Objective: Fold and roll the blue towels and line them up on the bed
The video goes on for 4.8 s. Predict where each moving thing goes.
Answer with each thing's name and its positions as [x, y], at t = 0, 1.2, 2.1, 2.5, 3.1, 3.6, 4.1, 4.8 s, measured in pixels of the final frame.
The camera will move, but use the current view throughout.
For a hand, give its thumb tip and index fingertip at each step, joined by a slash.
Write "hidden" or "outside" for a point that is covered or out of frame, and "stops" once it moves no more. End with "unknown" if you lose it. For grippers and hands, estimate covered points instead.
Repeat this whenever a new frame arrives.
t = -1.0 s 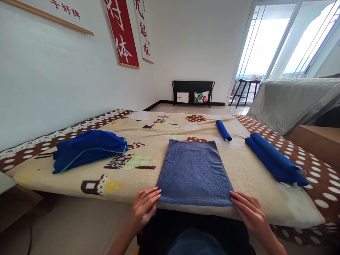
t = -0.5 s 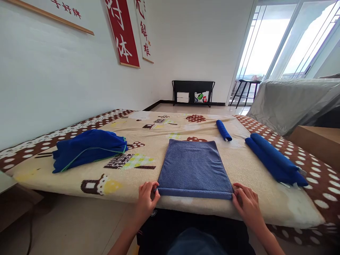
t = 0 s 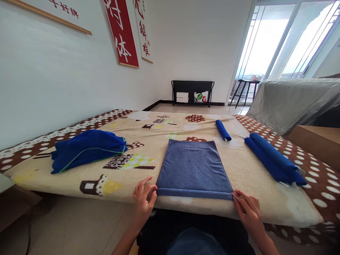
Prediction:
left hand: [153, 190]/[157, 190] [197, 214]/[205, 201] [155, 199]/[161, 193] [154, 191]/[159, 187] [155, 186]/[158, 183] [173, 187]/[178, 184] [174, 191]/[179, 183] [176, 188]/[179, 177]
right hand: [236, 201]/[232, 195] [202, 214]/[196, 197] [233, 204]/[230, 195] [234, 199]/[232, 193] [234, 190]/[232, 192] [221, 192]/[215, 188] [217, 196]/[208, 185] [212, 190]/[210, 178]

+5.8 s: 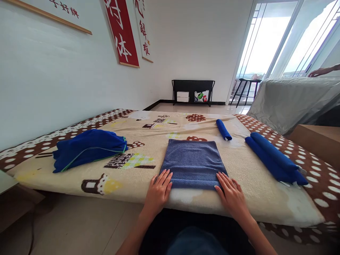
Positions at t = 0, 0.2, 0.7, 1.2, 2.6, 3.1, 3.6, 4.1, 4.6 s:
left hand: [171, 184]/[175, 174] [161, 187]/[169, 177] [156, 188]/[162, 178] [155, 185]/[158, 181] [183, 189]/[188, 180] [172, 184]/[174, 175] [197, 183]/[198, 173] [163, 188]/[170, 178] [160, 187]/[168, 178]
right hand: [216, 188]/[215, 174] [226, 191]/[222, 178] [230, 192]/[228, 183] [234, 190]/[232, 186] [207, 193]/[204, 182] [219, 188]/[219, 177] [201, 182]/[197, 173] [227, 187]/[221, 177] [229, 187]/[222, 179]

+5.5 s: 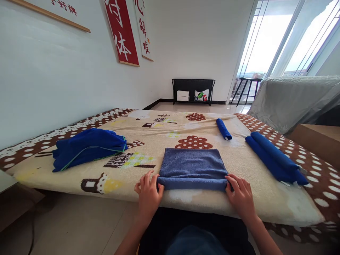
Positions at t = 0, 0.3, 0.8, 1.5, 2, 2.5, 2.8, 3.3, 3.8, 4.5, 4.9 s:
left hand: [157, 183]/[160, 177] [176, 191]/[184, 184] [176, 188]/[180, 177] [189, 185]/[191, 176] [185, 186]/[193, 177] [177, 180]/[177, 172] [182, 184]/[192, 177] [178, 179]/[178, 171] [157, 189]/[166, 180] [156, 186]/[163, 172] [157, 182]/[161, 174]
right hand: [228, 185]/[225, 178] [212, 194]/[204, 184] [215, 190]/[211, 177] [202, 185]/[200, 175] [206, 185]/[201, 179] [216, 181]/[216, 173] [208, 181]/[204, 178] [212, 178]/[211, 172] [232, 189]/[227, 181] [231, 186]/[226, 179] [229, 182]/[226, 175]

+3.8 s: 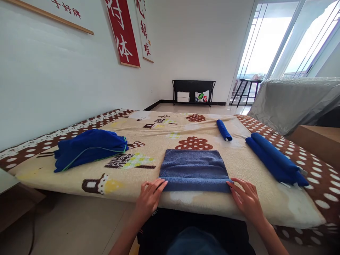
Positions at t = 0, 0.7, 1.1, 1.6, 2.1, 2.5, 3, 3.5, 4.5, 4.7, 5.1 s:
grey-blue towel with white lettering: [194, 171] [195, 169] [194, 175] [195, 174] [194, 175] [195, 174] [194, 180] [194, 177] stops
left hand: [158, 190]/[167, 181] [157, 186]/[164, 172] [158, 183]/[162, 175] [188, 187]/[192, 177] [160, 187]/[168, 178] [160, 188]/[168, 179] [157, 182]/[162, 175] [191, 187]/[195, 175] [175, 177]/[181, 169] [192, 184]/[194, 169] [182, 183]/[182, 169]
right hand: [233, 190]/[228, 182] [231, 187]/[226, 180] [230, 183]/[227, 176] [205, 189]/[202, 176] [225, 191]/[224, 178] [228, 191]/[226, 180] [230, 188]/[228, 185] [199, 188]/[194, 175] [213, 181]/[205, 169] [199, 183]/[193, 168] [209, 185]/[206, 169]

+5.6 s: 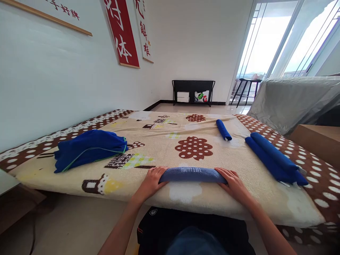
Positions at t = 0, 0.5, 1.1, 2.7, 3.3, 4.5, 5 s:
grey-blue towel with white lettering: [192, 175] [193, 175] [215, 153] [266, 122] [253, 154] [256, 155] [256, 156]
left hand: [169, 180]/[171, 168] [162, 180]/[168, 172] [202, 200]/[200, 192] [200, 198]/[201, 183] [122, 148]/[122, 147] unknown
right hand: [220, 181]/[215, 169] [227, 176]/[221, 168] [214, 137]/[218, 124] [282, 117]/[288, 106] [276, 181]/[268, 173] [283, 184]/[279, 168] [283, 186]/[279, 170]

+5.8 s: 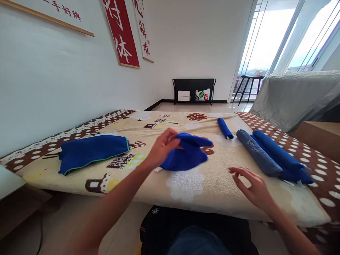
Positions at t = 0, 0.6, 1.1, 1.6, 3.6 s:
plain royal blue towel: [185, 152] [201, 183] [194, 193] [195, 193] [204, 215]
left hand: [179, 139]/[177, 138] [195, 161]/[195, 162] [202, 175]/[206, 169] [204, 196]/[200, 191] [85, 180]/[84, 185]
right hand: [237, 179]/[232, 170] [228, 171]/[224, 167] [214, 175]/[210, 167] [210, 186]/[208, 185] unknown

